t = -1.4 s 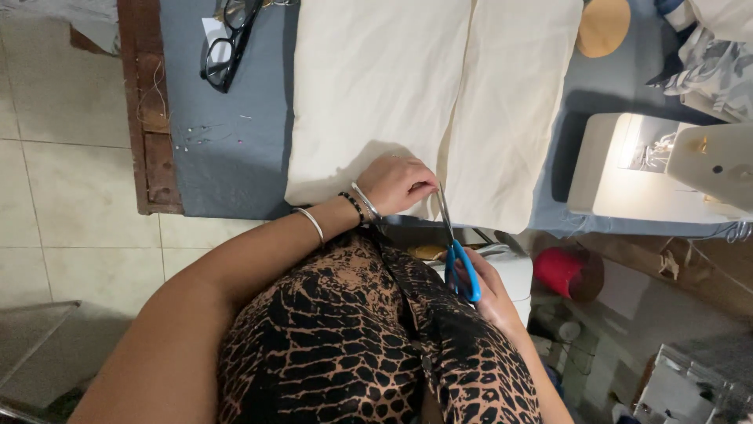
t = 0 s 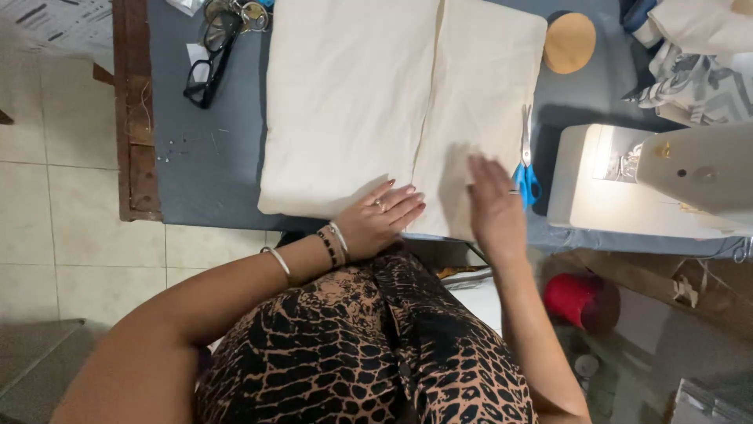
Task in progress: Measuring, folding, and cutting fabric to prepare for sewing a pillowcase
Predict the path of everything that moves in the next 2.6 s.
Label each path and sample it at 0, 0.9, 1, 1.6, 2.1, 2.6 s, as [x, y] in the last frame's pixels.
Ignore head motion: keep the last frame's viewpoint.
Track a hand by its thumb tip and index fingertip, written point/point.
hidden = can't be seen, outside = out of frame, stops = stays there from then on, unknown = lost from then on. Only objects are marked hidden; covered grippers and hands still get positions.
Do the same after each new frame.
cream and white fabric pillowcase: [402, 106] [402, 106] [402, 106] [404, 117] [441, 61] [480, 9]
left hand: [412, 241]/[421, 205] [371, 248]/[376, 202] [337, 239]/[326, 191] [261, 224]/[288, 205] [171, 90]/[178, 68] unknown
right hand: [481, 181]/[484, 160] [417, 219]/[437, 175] [437, 224]/[464, 183] [496, 261]/[483, 238] [707, 141]/[709, 123] unknown

